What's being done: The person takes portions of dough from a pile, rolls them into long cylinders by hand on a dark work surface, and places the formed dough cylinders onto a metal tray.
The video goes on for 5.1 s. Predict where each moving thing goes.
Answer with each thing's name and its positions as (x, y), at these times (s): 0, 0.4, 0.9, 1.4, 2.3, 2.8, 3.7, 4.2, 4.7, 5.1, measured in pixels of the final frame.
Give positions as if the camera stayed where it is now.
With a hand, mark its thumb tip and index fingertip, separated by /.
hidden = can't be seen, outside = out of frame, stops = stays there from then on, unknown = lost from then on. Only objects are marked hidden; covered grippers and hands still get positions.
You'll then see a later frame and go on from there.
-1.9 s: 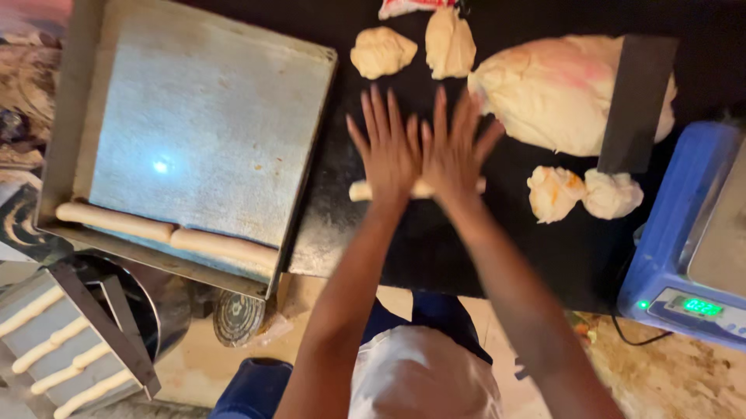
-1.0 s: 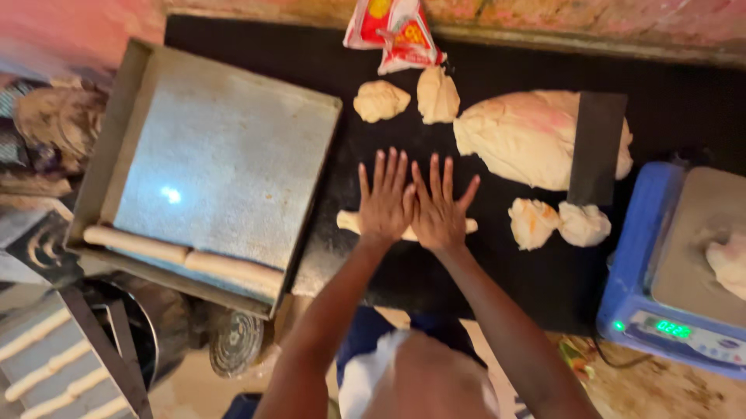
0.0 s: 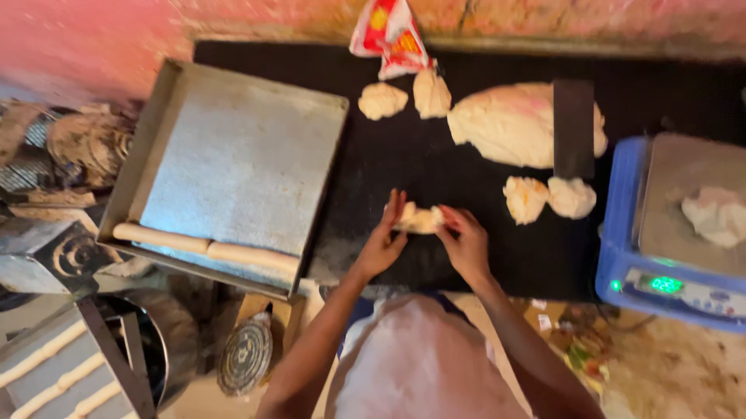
left hand: (403, 236)/(394, 194) (395, 242)/(414, 211) (430, 176)/(425, 145) (415, 178)/(415, 145) (340, 239)/(337, 215) (431, 196)/(425, 156) (402, 241)/(413, 227) (406, 261)/(411, 236) (408, 255)/(412, 229) (411, 253)/(418, 218)
right hand: (438, 226)/(442, 211) (427, 230)/(428, 224) (434, 174)/(445, 151) (453, 150)/(451, 138) (410, 177)/(433, 152) (423, 173)/(438, 150) (399, 264)/(420, 225) (395, 280)/(420, 240) (406, 269)/(425, 237) (403, 250)/(426, 216)

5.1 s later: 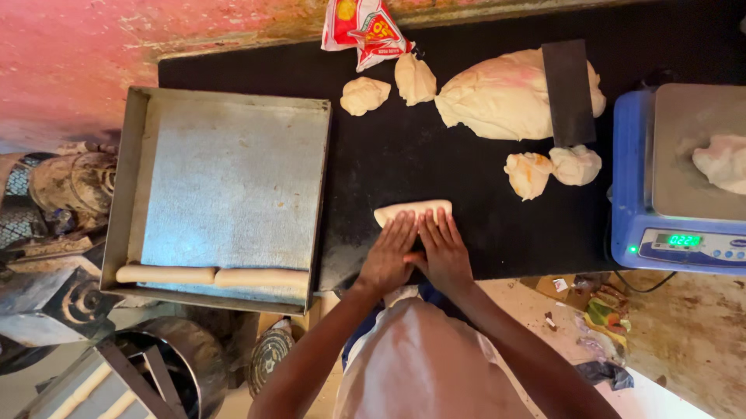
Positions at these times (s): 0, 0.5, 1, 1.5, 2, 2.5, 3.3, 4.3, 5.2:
pale dough piece: (413, 213) (411, 222) (410, 219) (411, 226) (409, 220) (405, 198) (414, 204) (410, 187) (408, 186)
left hand: (414, 257)/(415, 219) (404, 249)/(400, 224) (401, 251)/(399, 225) (403, 226)/(406, 210) (422, 276)/(409, 221) (423, 251)/(407, 189) (408, 247)/(404, 216) (430, 206)/(407, 152) (415, 217)/(401, 167)
right hand: (404, 257)/(422, 217) (430, 182)/(434, 158) (379, 203)/(390, 164) (405, 213)/(407, 186) (397, 276)/(419, 217) (401, 225)/(411, 180) (372, 187)/(380, 148) (391, 196)/(409, 153) (395, 218)/(412, 164)

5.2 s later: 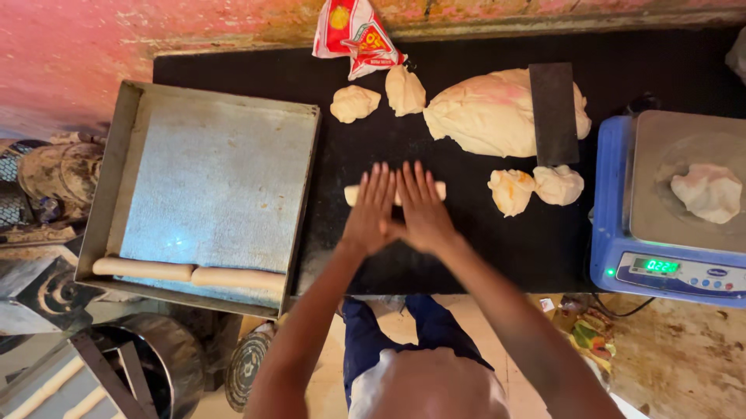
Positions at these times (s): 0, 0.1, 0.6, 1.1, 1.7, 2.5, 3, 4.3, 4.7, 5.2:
pale dough piece: (395, 193) (393, 212) (396, 194) (396, 209) (389, 215) (395, 220) (392, 243) (386, 240) (378, 190) (386, 241)
left hand: (401, 224)/(390, 174) (401, 254)/(389, 215) (403, 202)/(408, 181) (364, 217)/(335, 197) (372, 219)/(344, 210) (416, 235)/(385, 193) (415, 316)/(385, 253) (403, 309)/(373, 252) (384, 193)/(350, 152) (404, 301)/(372, 246)
right hand: (380, 224)/(401, 172) (383, 272)/(401, 216) (374, 219)/(374, 165) (372, 223)/(375, 180) (404, 229)/(423, 192) (390, 232)/(395, 194) (394, 282)/(392, 250) (387, 280)/(386, 247) (372, 180)/(372, 151) (408, 286)/(411, 252)

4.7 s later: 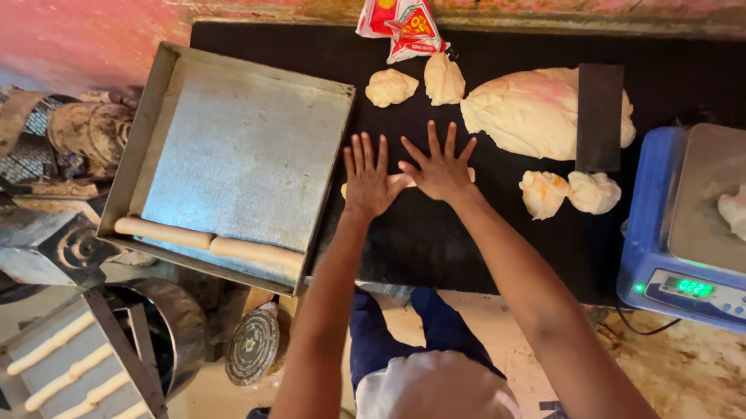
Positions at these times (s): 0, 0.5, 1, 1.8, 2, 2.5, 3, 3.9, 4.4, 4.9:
pale dough piece: (408, 182) (412, 231) (410, 186) (409, 215) (411, 222) (408, 219) (336, 210) (278, 210) (274, 204) (274, 204)
pale dough piece: (390, 87) (390, 87) (390, 87) (390, 87) (390, 87) (390, 87) (390, 87) (390, 87) (393, 106) (416, 197)
left hand: (415, 185)/(385, 139) (423, 296)/(396, 237) (423, 194)/(396, 143) (402, 249)/(391, 204) (371, 247)/(354, 218) (360, 229)/(346, 213) (274, 207)/(266, 191) (291, 238)/(291, 221) (352, 248)/(356, 235) (382, 218)/(386, 210)
right hand: (403, 171)/(406, 141) (430, 281)/(436, 247) (412, 174)/(407, 146) (424, 252)/(426, 219) (466, 266)/(471, 231) (471, 235)/(483, 210) (370, 249)/(365, 226) (352, 159)/(360, 159) (398, 123)/(402, 104) (408, 203)/(417, 180)

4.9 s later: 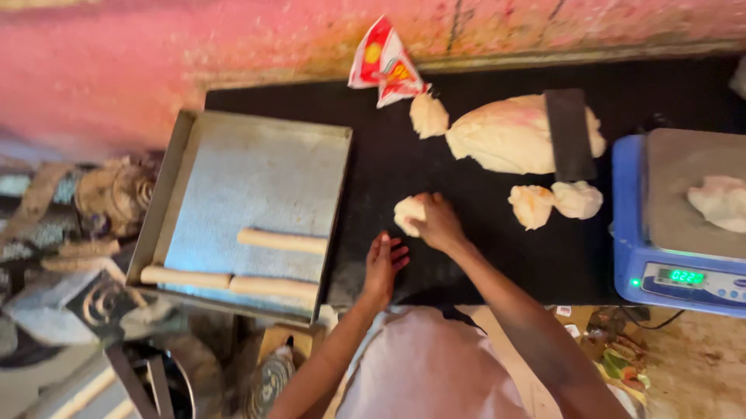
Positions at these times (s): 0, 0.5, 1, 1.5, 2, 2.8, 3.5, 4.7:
pale dough piece: (414, 215) (430, 204) (441, 224) (428, 217) (427, 221) (427, 201) (441, 179) (427, 227)
left hand: (385, 239)/(388, 233) (412, 211)/(425, 196) (418, 195)/(417, 194) (394, 243)/(378, 216) (389, 239)/(375, 214) (387, 236)/(375, 212) (383, 235)/(371, 212) (429, 192)/(422, 166)
right hand: (407, 222)/(413, 201) (428, 190)/(435, 197) (446, 179)/(439, 201) (428, 223)/(425, 216) (417, 224)/(426, 215) (407, 193)/(425, 181) (434, 189)/(445, 186) (433, 184)/(436, 157)

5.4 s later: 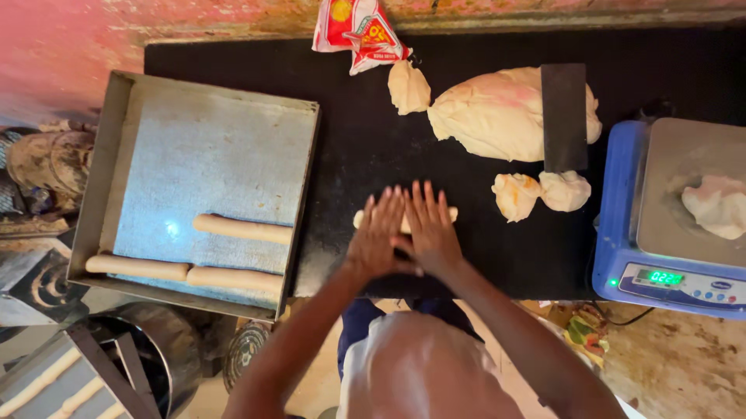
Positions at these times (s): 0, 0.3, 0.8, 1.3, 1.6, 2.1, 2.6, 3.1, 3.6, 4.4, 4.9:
pale dough piece: (406, 218) (405, 207) (407, 212) (408, 183) (409, 227) (409, 210) (416, 205) (419, 208) (411, 213) (421, 200) (408, 220)
left hand: (420, 273)/(400, 198) (416, 267)/(400, 196) (410, 185)/(399, 155) (401, 125)/(384, 96) (407, 215)/(391, 190) (399, 168)/(381, 143) (374, 211)/(365, 193) (397, 222)/(380, 179) (386, 224)/(400, 187) (442, 166)/(444, 130) (332, 215)/(317, 188)
right hand: (390, 241)/(409, 194) (400, 237)/(406, 191) (405, 185)/(416, 150) (405, 132)/(415, 99) (409, 218)/(414, 192) (406, 172)/(416, 141) (454, 204)/(464, 196) (443, 218)/(451, 208) (425, 222)/(421, 215) (448, 152)/(471, 125) (419, 152)/(455, 124)

